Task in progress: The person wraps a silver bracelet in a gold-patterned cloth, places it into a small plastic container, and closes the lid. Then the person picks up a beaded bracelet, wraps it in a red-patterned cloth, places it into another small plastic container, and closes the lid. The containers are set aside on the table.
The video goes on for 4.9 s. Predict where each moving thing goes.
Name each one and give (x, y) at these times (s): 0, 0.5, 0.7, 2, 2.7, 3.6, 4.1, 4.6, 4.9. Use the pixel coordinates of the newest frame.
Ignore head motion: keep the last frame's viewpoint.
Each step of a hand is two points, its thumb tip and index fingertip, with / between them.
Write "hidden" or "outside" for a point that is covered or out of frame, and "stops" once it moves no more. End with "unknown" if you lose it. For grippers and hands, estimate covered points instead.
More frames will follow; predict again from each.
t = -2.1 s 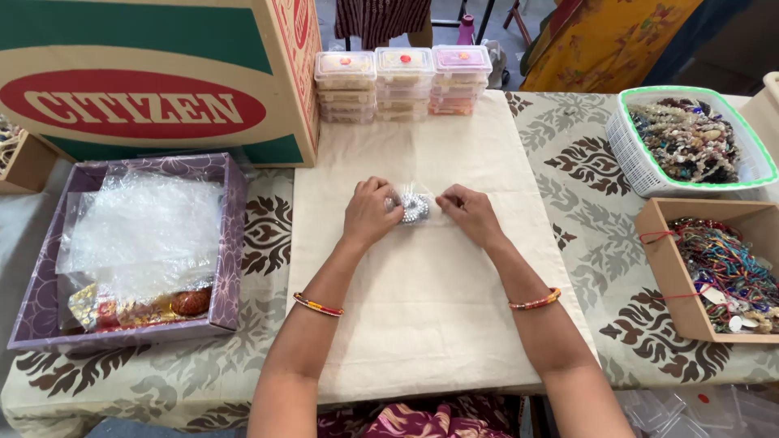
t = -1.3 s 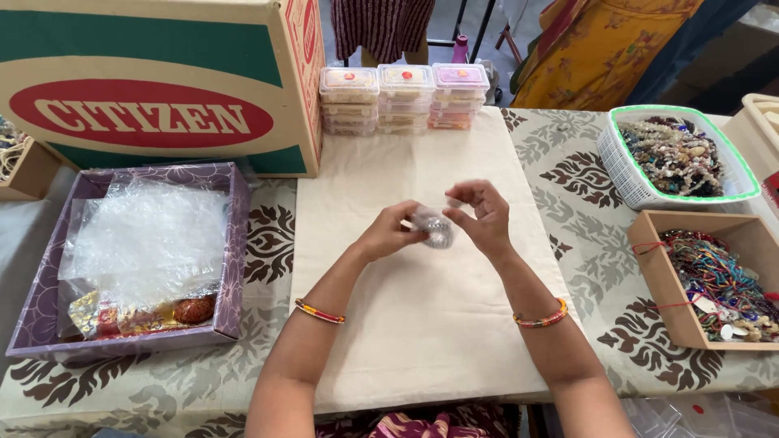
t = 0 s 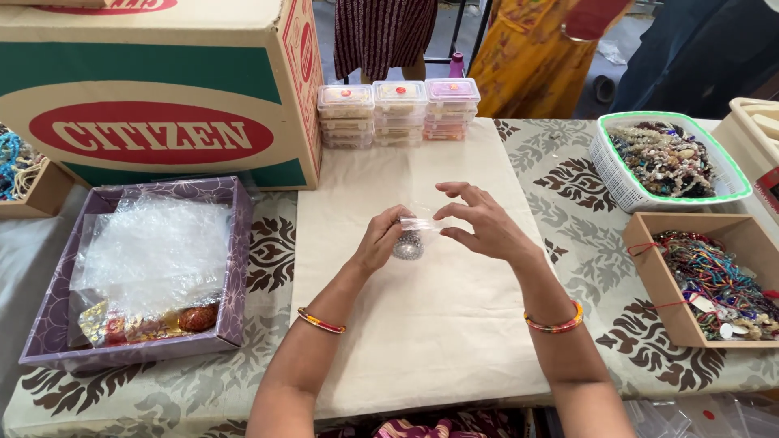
silver bead bracelet in clear plastic bag: (409, 241) (418, 238) (417, 237) (407, 240) (415, 222) (416, 228) (416, 228) (423, 224) (470, 194)
gold-patterned cloth pouch: (151, 326) (151, 326) (151, 326) (151, 326) (151, 326) (162, 315) (153, 293) (242, 158) (396, 207)
left hand: (403, 224)/(413, 226) (403, 209)/(409, 217) (405, 214)/(409, 214) (389, 224)/(397, 222) (368, 224)/(355, 195) (185, 324)/(166, 314) (151, 261)/(140, 257) (282, 175)/(290, 169) (413, 247)/(412, 248)
right hand: (441, 235)/(438, 219) (433, 220)/(427, 202) (422, 224)/(416, 218) (413, 255)/(409, 230) (427, 211)/(420, 216) (427, 212)/(420, 219) (426, 212)/(421, 221) (434, 210)/(428, 219) (489, 190)/(481, 192)

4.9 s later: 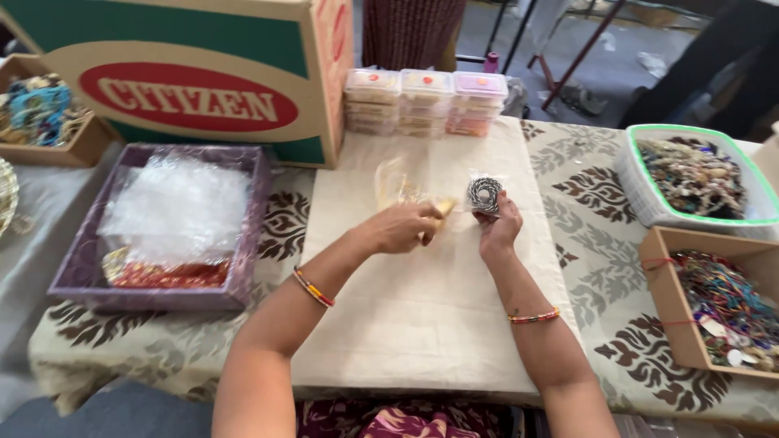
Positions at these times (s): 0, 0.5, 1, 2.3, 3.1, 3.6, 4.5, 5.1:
silver bead bracelet in clear plastic bag: (486, 195) (480, 196) (433, 222) hidden hidden hidden hidden hidden
gold-patterned cloth pouch: (408, 195) (395, 194) (387, 191) (403, 180) (410, 179) (417, 182) (416, 197) (418, 194)
left hand: (421, 238)/(420, 239) (424, 229)/(429, 215) (409, 215)/(414, 196) (421, 216)/(434, 195) (420, 219)/(429, 195) (375, 194)/(384, 174) (417, 212)/(417, 187) (413, 202)/(416, 188)
right hand: (505, 193)/(497, 194) (500, 195)/(491, 195) (440, 218)/(448, 222) (419, 217)/(411, 203) (433, 239)/(430, 229) (415, 221)/(415, 221) (445, 191)/(435, 187) (435, 200)/(469, 145)

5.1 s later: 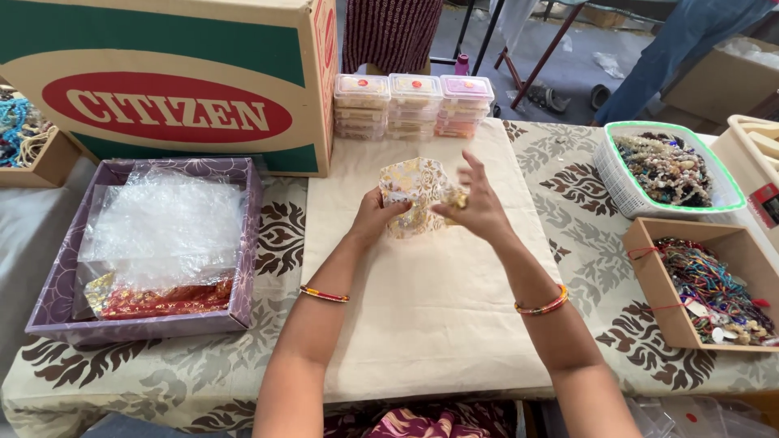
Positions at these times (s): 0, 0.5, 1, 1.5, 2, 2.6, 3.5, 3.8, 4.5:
gold-patterned cloth pouch: (417, 197) (433, 216) (427, 227) (428, 232) (426, 231) (421, 238) (417, 218) stops
left hand: (409, 204)/(410, 191) (413, 211)/(413, 195) (387, 209)/(391, 203) (401, 222)/(393, 224) (390, 237)/(402, 219) (410, 216)/(403, 215) (398, 213)/(406, 213) (414, 231)/(411, 211) (411, 225)/(411, 218)
right hand: (432, 202)/(465, 147) (460, 212)/(458, 205) (471, 216)/(461, 205) (500, 185)/(486, 181) (451, 266)/(440, 243) (442, 230)/(430, 213) (427, 215)/(423, 208) (415, 210)/(418, 199) (423, 217)/(419, 206)

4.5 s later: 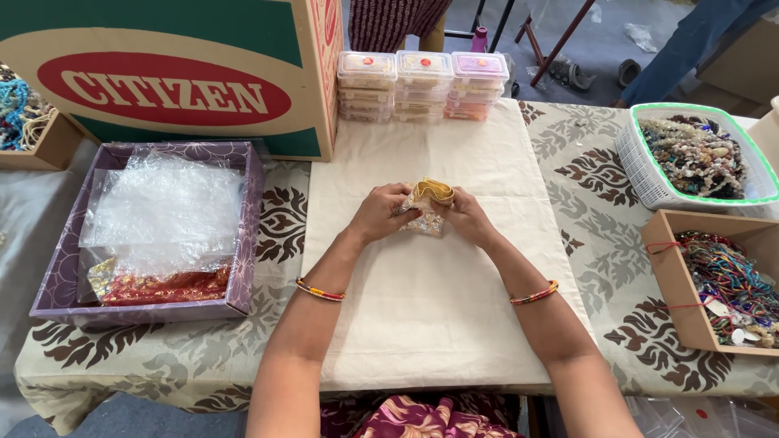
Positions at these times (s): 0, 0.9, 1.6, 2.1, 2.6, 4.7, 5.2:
gold-patterned cloth pouch: (427, 209) (417, 222) (416, 222) (419, 210) (418, 211) (416, 205) (417, 204)
left hand: (421, 215)/(421, 207) (405, 231)/(415, 216) (402, 230)/(416, 212) (415, 215)/(412, 219) (413, 213)/(406, 205) (417, 194)/(417, 188) (418, 192)/(415, 187)
right hand: (433, 205)/(430, 194) (424, 239)/(416, 237) (424, 256)/(416, 228) (424, 212)/(427, 207) (425, 213)/(425, 198) unknown

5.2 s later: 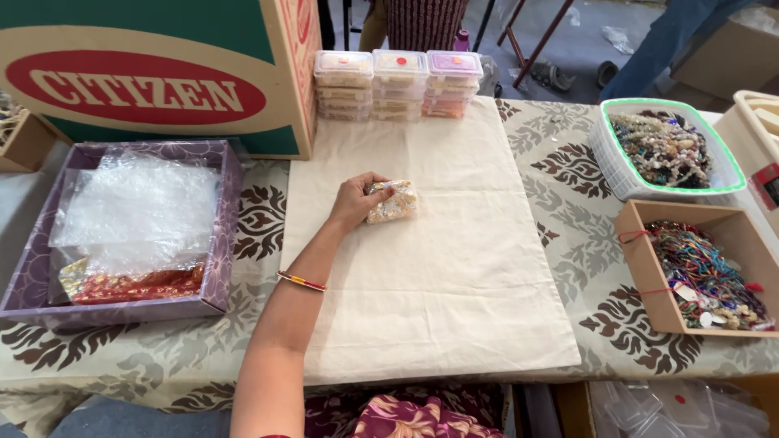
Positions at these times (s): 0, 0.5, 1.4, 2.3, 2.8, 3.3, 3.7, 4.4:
gold-patterned cloth pouch: (392, 202) (395, 200) (356, 166) (372, 201) (373, 195) (379, 194) stops
small clear plastic container with hinged lid: hidden hidden (433, 198) (413, 192) (403, 192) (408, 195) (406, 197) (415, 215)
left hand: (392, 191)/(390, 185) (396, 188)/(392, 185) (351, 160)/(345, 155) (373, 185)/(372, 179) (375, 193)/(377, 175) (398, 212)/(386, 177) (399, 221)/(385, 185) (386, 231)/(398, 190)

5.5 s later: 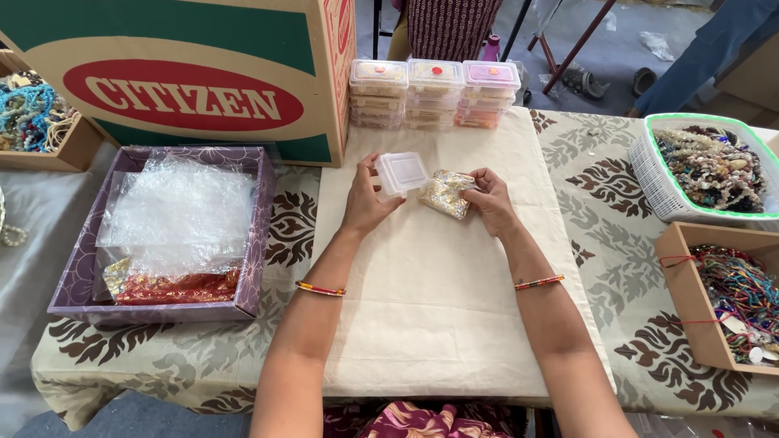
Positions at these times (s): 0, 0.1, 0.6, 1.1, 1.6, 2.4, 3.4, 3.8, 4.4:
gold-patterned cloth pouch: (448, 193) (446, 195) (451, 173) (420, 204) (429, 201) (428, 198) (435, 203) (426, 203) (429, 209)
small clear plastic container with hinged lid: (402, 174) (403, 176) (424, 200) (432, 194) (430, 198) (430, 198) (435, 199) (426, 200) (429, 205)
left hand: (406, 200)/(378, 154) (411, 202)/(381, 154) (419, 231)/(412, 181) (421, 224)/(411, 169) (419, 215)/(418, 199) (417, 223)/(416, 208) (415, 216)/(420, 204) (418, 208)/(408, 174) (418, 208)/(414, 190)
right hand: (462, 191)/(469, 178) (460, 192)/(467, 179) (465, 182)/(477, 170) (438, 215)/(440, 209) (440, 214)/(451, 202) (443, 219)/(437, 210) (443, 215)/(454, 207) (441, 214)/(446, 189) (447, 207)/(444, 190)

